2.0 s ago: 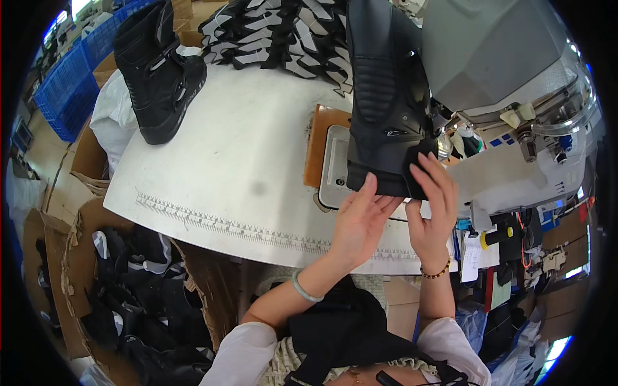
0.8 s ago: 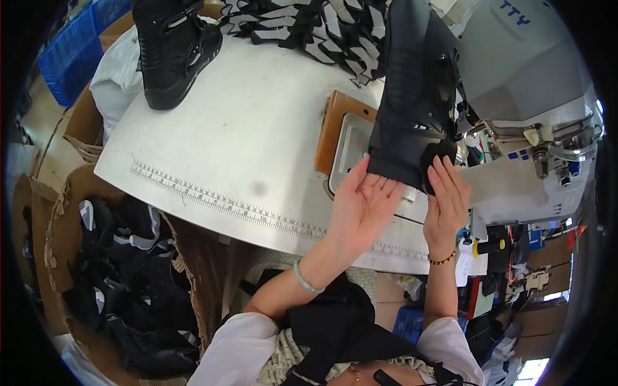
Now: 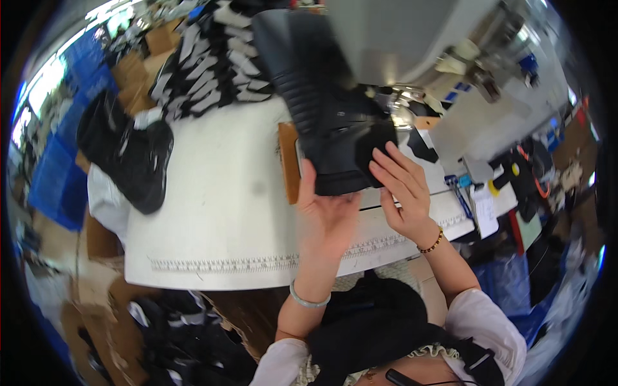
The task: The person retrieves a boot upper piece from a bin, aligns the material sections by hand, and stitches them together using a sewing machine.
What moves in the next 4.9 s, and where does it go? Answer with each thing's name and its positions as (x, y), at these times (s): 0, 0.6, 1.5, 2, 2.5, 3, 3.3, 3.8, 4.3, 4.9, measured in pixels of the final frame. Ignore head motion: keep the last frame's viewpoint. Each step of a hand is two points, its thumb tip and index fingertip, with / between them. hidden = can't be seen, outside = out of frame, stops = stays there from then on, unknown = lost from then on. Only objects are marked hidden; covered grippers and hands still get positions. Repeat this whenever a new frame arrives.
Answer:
black boot upper with ribbed panel: (323, 108) (328, 136) (336, 136) (346, 140) (344, 128) (338, 134) (339, 125) (336, 123) (339, 117) (339, 118)
left hand: (307, 164)/(333, 151) (286, 170)/(308, 163) (295, 172)/(320, 165) (324, 219)/(328, 208) (347, 179)/(375, 151) (353, 184)/(373, 160) (356, 167)/(374, 143) (352, 165)/(372, 136) (366, 153)/(381, 136) (373, 152)/(378, 148)
right hand: (389, 184)/(376, 166) (386, 179)/(374, 177) (404, 165)/(391, 170) (394, 170)/(387, 173) (394, 168)/(383, 164) (395, 172)/(382, 166) (396, 156)/(384, 154) (398, 146)/(385, 154) (410, 137)/(396, 167) (406, 158)/(416, 138)

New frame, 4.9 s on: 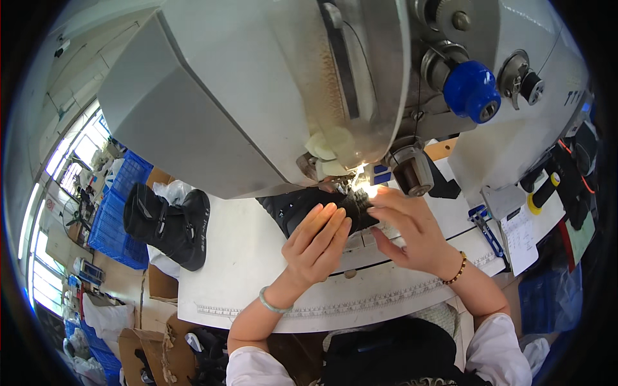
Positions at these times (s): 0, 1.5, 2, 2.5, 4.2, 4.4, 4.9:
black boot upper with ribbed panel: (295, 206) (290, 203) (290, 203) (294, 207) (308, 199) (269, 211) (263, 217)
left hand: (343, 226)/(345, 222) (342, 218)/(345, 209) (345, 216)/(345, 209) (342, 218)/(344, 214) (315, 214)/(331, 193) (329, 225)/(336, 201) (325, 228)/(328, 199)
right hand: (380, 226)/(381, 208) (374, 216)/(368, 203) (374, 214)/(371, 204) (378, 212)/(371, 199) (371, 183)/(377, 171) stops

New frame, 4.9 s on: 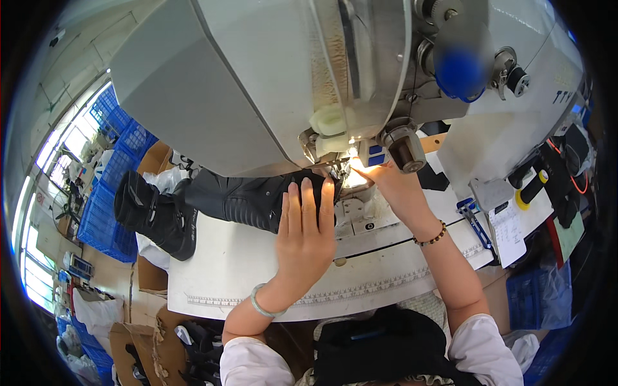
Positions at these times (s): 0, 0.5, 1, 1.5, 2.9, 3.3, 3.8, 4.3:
black boot upper with ribbed panel: (256, 201) (255, 212) (256, 211) (259, 209) (276, 223) (296, 205) (262, 224) (260, 224)
left hand: (318, 213)/(322, 184) (324, 220)/(322, 189) (317, 248)/(313, 230) (319, 249)/(317, 230) (300, 180)/(300, 158) (335, 216)/(316, 178) (333, 209)/(305, 191) (339, 207)/(308, 185)
right hand: (361, 173)/(366, 157) (392, 186)/(387, 184) (372, 197)/(357, 209) (350, 216)/(340, 212) (342, 219)/(334, 217) (328, 223)/(328, 226) (327, 228)/(327, 227) (332, 225)/(322, 213)

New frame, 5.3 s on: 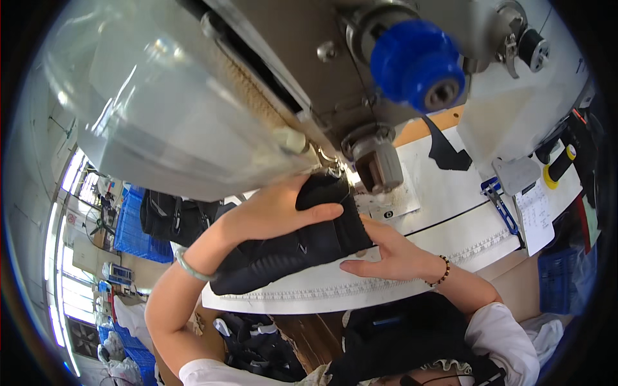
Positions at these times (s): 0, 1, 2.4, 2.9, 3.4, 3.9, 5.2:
black boot upper with ribbed panel: (285, 243) (280, 258) (285, 252) (286, 253) (283, 250) (280, 244) (306, 260)
left hand: (339, 209)/(330, 183) (345, 203)/(325, 188) (343, 204)/(337, 186) (340, 212)/(342, 176) (340, 204)/(339, 167) (345, 186)/(346, 181) (312, 199)/(327, 199)
right hand: (345, 256)/(335, 230) (361, 262)/(345, 239) (346, 226)/(345, 221) (343, 225)/(338, 214) (344, 218)/(338, 211) (343, 217)/(346, 224) (354, 211)/(351, 213)

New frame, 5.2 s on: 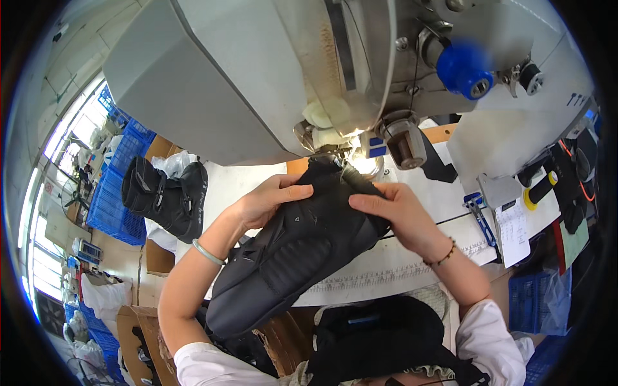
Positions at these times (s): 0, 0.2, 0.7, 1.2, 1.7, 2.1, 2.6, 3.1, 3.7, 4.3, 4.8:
black boot upper with ribbed panel: (297, 246) (338, 263) (349, 262) (337, 256) (346, 238) (331, 260) (350, 258) (353, 260) (348, 253) (334, 253) (314, 254)
left hand: (311, 186)/(322, 190) (330, 189)/(338, 196) (336, 197)/(336, 201) (324, 223)/(300, 186) (354, 289)/(383, 252) (309, 196)/(301, 187) (337, 179)/(336, 183) (334, 179)/(336, 184) (334, 174)/(333, 176) (323, 174)/(329, 176) (314, 191)/(319, 191)
right hand: (355, 200)/(348, 204) (373, 177)/(366, 182) (381, 189)/(374, 186) (392, 201)/(366, 187) (385, 212)/(364, 201) (388, 209)/(365, 196) (391, 194)/(373, 184) (398, 192)/(380, 178) (396, 186)/(378, 171) (391, 185)/(376, 174) (386, 193)/(375, 186)

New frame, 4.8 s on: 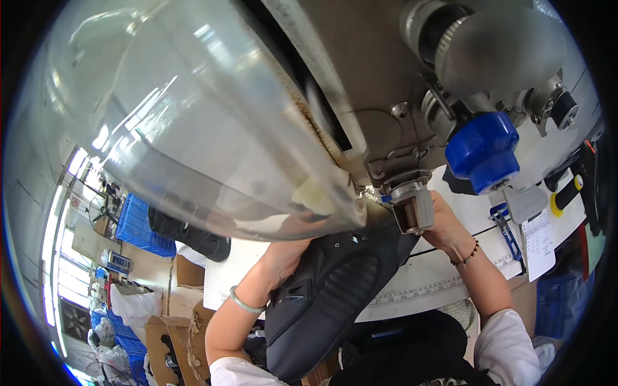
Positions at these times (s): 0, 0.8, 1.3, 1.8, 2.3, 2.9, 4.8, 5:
black boot upper with ribbed panel: (333, 282) (319, 271) (324, 270) (310, 272) (297, 252) (305, 245) (299, 244) (305, 241)
left hand: (333, 219)/(339, 216) (173, 280)/(218, 304) (277, 333)/(250, 307) (276, 326)/(234, 301) (239, 285)/(212, 256) (368, 290)/(345, 256) (363, 248)/(355, 229) (349, 280)/(322, 247)
right hand: (404, 221)/(393, 214) (394, 226)/(383, 220) (393, 228)/(379, 218) (395, 236)/(385, 223) (383, 236)/(372, 227) (379, 242)/(365, 224) (377, 245)/(366, 236) (379, 247)/(371, 238)

